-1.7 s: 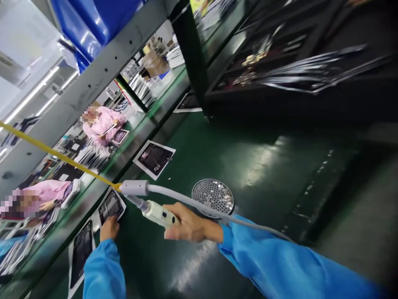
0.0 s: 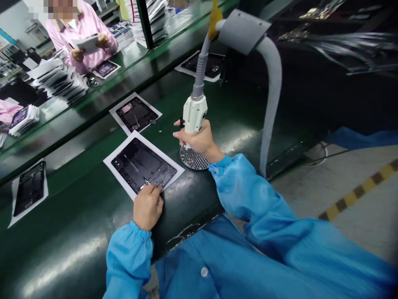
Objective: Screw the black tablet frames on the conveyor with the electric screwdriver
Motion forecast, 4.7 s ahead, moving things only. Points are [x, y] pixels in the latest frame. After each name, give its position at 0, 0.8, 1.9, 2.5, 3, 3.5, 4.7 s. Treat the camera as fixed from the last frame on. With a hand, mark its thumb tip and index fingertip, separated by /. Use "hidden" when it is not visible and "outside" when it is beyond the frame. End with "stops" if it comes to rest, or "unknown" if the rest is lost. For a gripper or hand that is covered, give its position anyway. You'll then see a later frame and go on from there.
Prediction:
white electric screwdriver: [194, 115] [190, 118] [197, 115] [201, 116] [157, 145] [155, 153] [200, 119]
black tablet frame on white sheet: [143, 169] [142, 169] [145, 168] [144, 170] [137, 161] [137, 161] [141, 162]
left hand: [157, 196]/[162, 190] [144, 191]/[142, 190] [156, 187]/[154, 190] [158, 195]/[159, 192] [158, 185]/[161, 179] [159, 185]/[162, 179] [155, 184]/[155, 177]
right hand: [174, 133]/[176, 128] [171, 136]/[174, 132] [174, 138]/[177, 132] [174, 139]/[179, 133] [139, 167]/[141, 159] [140, 172]/[143, 165] [175, 140]/[178, 134]

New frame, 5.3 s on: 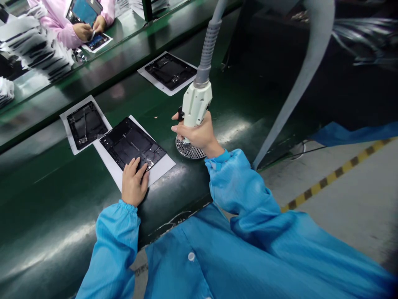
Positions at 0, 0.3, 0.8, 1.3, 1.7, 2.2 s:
white electric screwdriver: [195, 105] [194, 105] [167, 116] [145, 136] stops
right hand: [171, 128]/[175, 122] [171, 128]/[174, 122] [141, 142]/[145, 134] [128, 157]/[130, 150] [128, 160]/[131, 155] [127, 162]/[132, 154]

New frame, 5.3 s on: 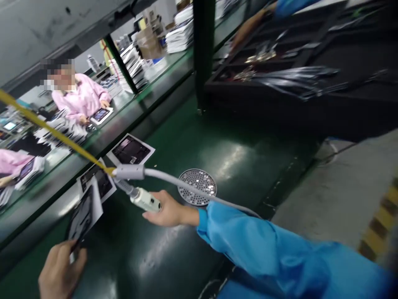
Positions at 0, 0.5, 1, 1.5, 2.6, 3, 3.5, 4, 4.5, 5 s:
white electric screwdriver: [147, 201] [180, 157] [188, 155] [185, 155] [156, 165] [174, 166] [175, 165] [176, 166] [175, 168] [163, 189]
black tablet frame on white sheet: [82, 216] [149, 225] [154, 213] [154, 216] [151, 211] [154, 216] [155, 214] [154, 213] [153, 215] [143, 204]
left hand: [83, 248]/[80, 245] [168, 248]/[172, 250] [164, 236]/[161, 231] [155, 219]/[151, 222] [150, 214]/[148, 214] [162, 223]/[162, 224] [173, 231]/[174, 234] [175, 232]/[173, 235] [177, 240]/[178, 234] [172, 225]/[174, 217]
right hand: [145, 215]/[150, 211] [165, 182]/[168, 175] [173, 174]/[173, 168] [172, 173]/[172, 168] [150, 184]/[157, 179] [160, 190]/[159, 183] [158, 193]/[160, 184] [157, 194]/[161, 186] [157, 199]/[160, 190] [150, 212]/[153, 208]

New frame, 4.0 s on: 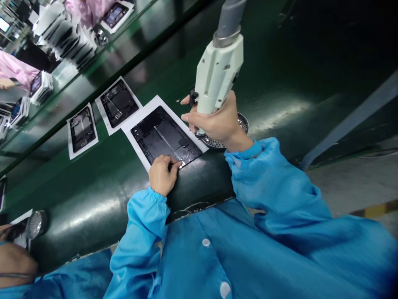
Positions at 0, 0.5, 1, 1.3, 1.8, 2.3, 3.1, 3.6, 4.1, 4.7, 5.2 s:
white electric screwdriver: [218, 76] [215, 80] [184, 112] [182, 121] [230, 73] [228, 69] [220, 72] [174, 116] [173, 124] [163, 130] [182, 120]
black tablet frame on white sheet: [165, 140] [162, 143] [150, 134] [148, 134] [155, 135] [158, 132] [158, 132] [146, 134] [141, 137] [152, 135] [129, 119]
left hand: [178, 163]/[176, 165] [179, 168]/[180, 166] [177, 158]/[180, 153] [177, 158]/[181, 153] [176, 158]/[180, 153] [173, 159]/[177, 153] [173, 158]/[172, 151] [176, 159]/[175, 151] [163, 159]/[168, 150] [153, 153]/[145, 166] [122, 138]/[118, 140]
right hand: [176, 116]/[183, 109] [174, 121]/[181, 112] [161, 137]/[166, 133] [161, 141]/[165, 137] [181, 110]/[188, 105] [192, 102]/[195, 94] [189, 104]/[193, 96] [156, 140]/[156, 132] [154, 147]/[158, 140] [151, 148]/[156, 143] [165, 139]/[170, 136]

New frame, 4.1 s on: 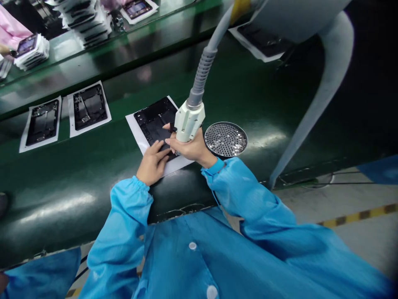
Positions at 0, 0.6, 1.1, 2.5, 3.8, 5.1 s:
white electric screwdriver: [189, 121] [176, 125] [197, 120] [187, 111] [239, 84] [218, 85]
black tablet frame on white sheet: [159, 125] [177, 123] [153, 104] [111, 88] stops
black tablet frame on white sheet: [90, 107] [90, 107] [90, 107] [96, 112] [188, 128] [198, 125]
left hand: [165, 156]/[170, 149] [154, 149]/[143, 160] [125, 126]/[121, 128] [94, 137]/[95, 131] [180, 166]/[180, 165] [181, 164]/[179, 163]
right hand: [165, 140]/[168, 134] [160, 140]/[165, 137] [177, 135]/[180, 133] [172, 130]/[170, 122] [205, 106]/[208, 100] [198, 105]/[201, 101]

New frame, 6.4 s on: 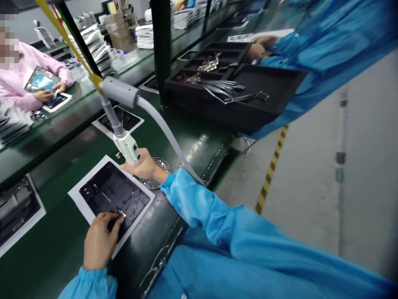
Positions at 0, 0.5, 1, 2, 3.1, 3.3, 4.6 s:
white electric screwdriver: [127, 149] [135, 147] [135, 148] [121, 178] [132, 145] [137, 140] [125, 159]
black tablet frame on white sheet: [114, 198] [117, 200] [120, 197] [104, 195] [111, 193] stops
left hand: [120, 217]/[118, 218] [132, 216]/[134, 217] [136, 216]/[134, 220] [133, 215]/[134, 209] [131, 216]/[133, 210] [131, 216]/[133, 210] [131, 214]/[126, 206]
right hand: [117, 169]/[120, 163] [121, 173]/[122, 165] [121, 174]/[124, 170] [107, 206]/[109, 199] [116, 173]/[122, 165] [123, 164]/[128, 157] [108, 189]/[111, 178]

